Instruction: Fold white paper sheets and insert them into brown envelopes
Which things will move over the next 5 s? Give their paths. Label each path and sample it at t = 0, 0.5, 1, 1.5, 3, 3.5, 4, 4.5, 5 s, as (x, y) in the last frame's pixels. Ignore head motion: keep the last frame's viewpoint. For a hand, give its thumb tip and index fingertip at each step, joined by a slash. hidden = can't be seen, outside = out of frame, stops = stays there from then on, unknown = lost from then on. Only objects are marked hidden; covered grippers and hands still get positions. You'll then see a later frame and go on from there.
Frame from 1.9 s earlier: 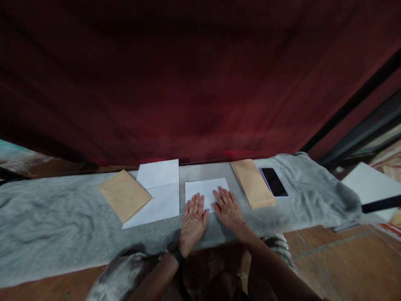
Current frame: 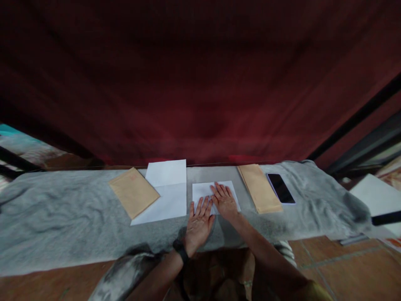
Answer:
folded white paper sheet: (215, 197) (214, 199) (215, 199) (214, 198) (219, 211) stops
left hand: (211, 217)/(213, 202) (211, 214)/(210, 200) (206, 206)/(204, 195) (212, 187)/(213, 182) (221, 223)/(222, 216) (212, 214)/(209, 199) (214, 216)/(209, 201) unknown
right hand: (214, 197)/(211, 188) (216, 200)/(214, 190) (221, 223)/(216, 211) (221, 225)/(216, 213) (229, 212)/(224, 203) (222, 206)/(223, 194) (227, 207)/(228, 195) stops

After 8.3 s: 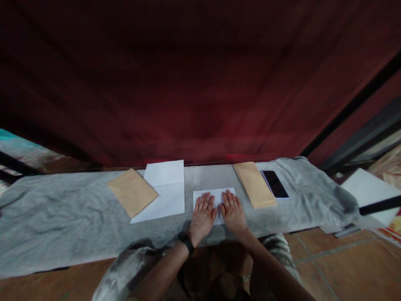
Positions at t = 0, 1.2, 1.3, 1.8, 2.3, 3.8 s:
folded white paper sheet: (215, 206) (214, 205) (214, 205) (215, 206) (217, 205) (223, 199)
left hand: (215, 209)/(214, 197) (211, 214)/(210, 201) (212, 217)/(212, 204) (212, 219)/(207, 203) (210, 218)/(207, 203) unknown
right hand: (223, 206)/(224, 194) (222, 205)/(224, 193) (222, 205)/(224, 193) (227, 208)/(230, 196) (213, 206)/(212, 194) (237, 206)/(234, 204)

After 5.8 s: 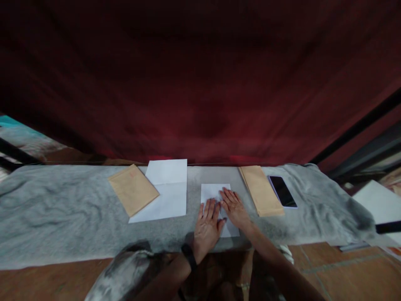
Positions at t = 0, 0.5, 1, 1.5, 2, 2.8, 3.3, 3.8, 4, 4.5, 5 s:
left hand: (222, 219)/(220, 204) (227, 225)/(222, 206) (217, 220)/(222, 206) (228, 200)/(232, 190) (213, 237)/(214, 216) (205, 231)/(213, 222) (210, 227)/(213, 217) (208, 211)/(205, 197) (208, 211)/(205, 197) (208, 212)/(210, 203) (208, 212)/(209, 203)
right hand: (223, 203)/(220, 193) (224, 197)/(224, 186) (230, 228)/(227, 212) (229, 226)/(227, 211) (230, 226)/(228, 211) (235, 220)/(229, 212) (241, 217)/(236, 217) (240, 212)/(241, 202) (240, 213)/(242, 202) (224, 216)/(224, 202) (232, 213)/(234, 199)

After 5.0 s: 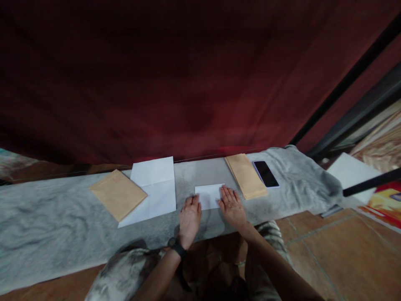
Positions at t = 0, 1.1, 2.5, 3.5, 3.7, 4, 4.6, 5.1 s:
folded white paper sheet: (211, 197) (211, 196) (210, 195) (212, 187) (208, 200) (208, 200) (208, 201) (209, 192)
left hand: (197, 205)/(198, 196) (206, 207)/(201, 193) (199, 211)/(206, 205) (198, 195)/(203, 192) (201, 200)/(199, 196) (203, 205)/(201, 199) (197, 202)/(195, 196) (195, 193)/(198, 190)
right hand: (220, 202)/(221, 189) (223, 216)/(223, 202) (218, 206)/(214, 195) (225, 198)/(217, 189) (219, 212)/(210, 203) (216, 211)/(211, 201) (222, 210)/(221, 196) (222, 202)/(215, 195)

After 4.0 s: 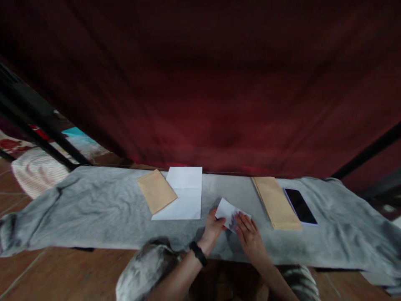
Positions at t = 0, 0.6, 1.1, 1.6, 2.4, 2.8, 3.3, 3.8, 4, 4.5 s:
folded white paper sheet: (232, 217) (232, 218) (236, 208) (237, 213) (234, 209) (235, 207) (230, 211) (232, 215) stops
left hand: (228, 220)/(226, 213) (220, 216)/(219, 209) (223, 205)/(224, 203) (235, 224)/(226, 208) (231, 213)/(226, 207) (226, 213)/(220, 206) (222, 214)/(217, 203) (221, 217)/(218, 208) (223, 219)/(222, 208) (227, 223)/(228, 208)
right hand: (239, 231)/(235, 218) (246, 231)/(247, 216) (249, 222)/(241, 213) (248, 225)/(245, 219) (244, 228)/(237, 214) (244, 219)/(241, 216) (242, 218)/(245, 221) (245, 213)/(245, 215) (245, 210)/(243, 209) (233, 225)/(228, 213)

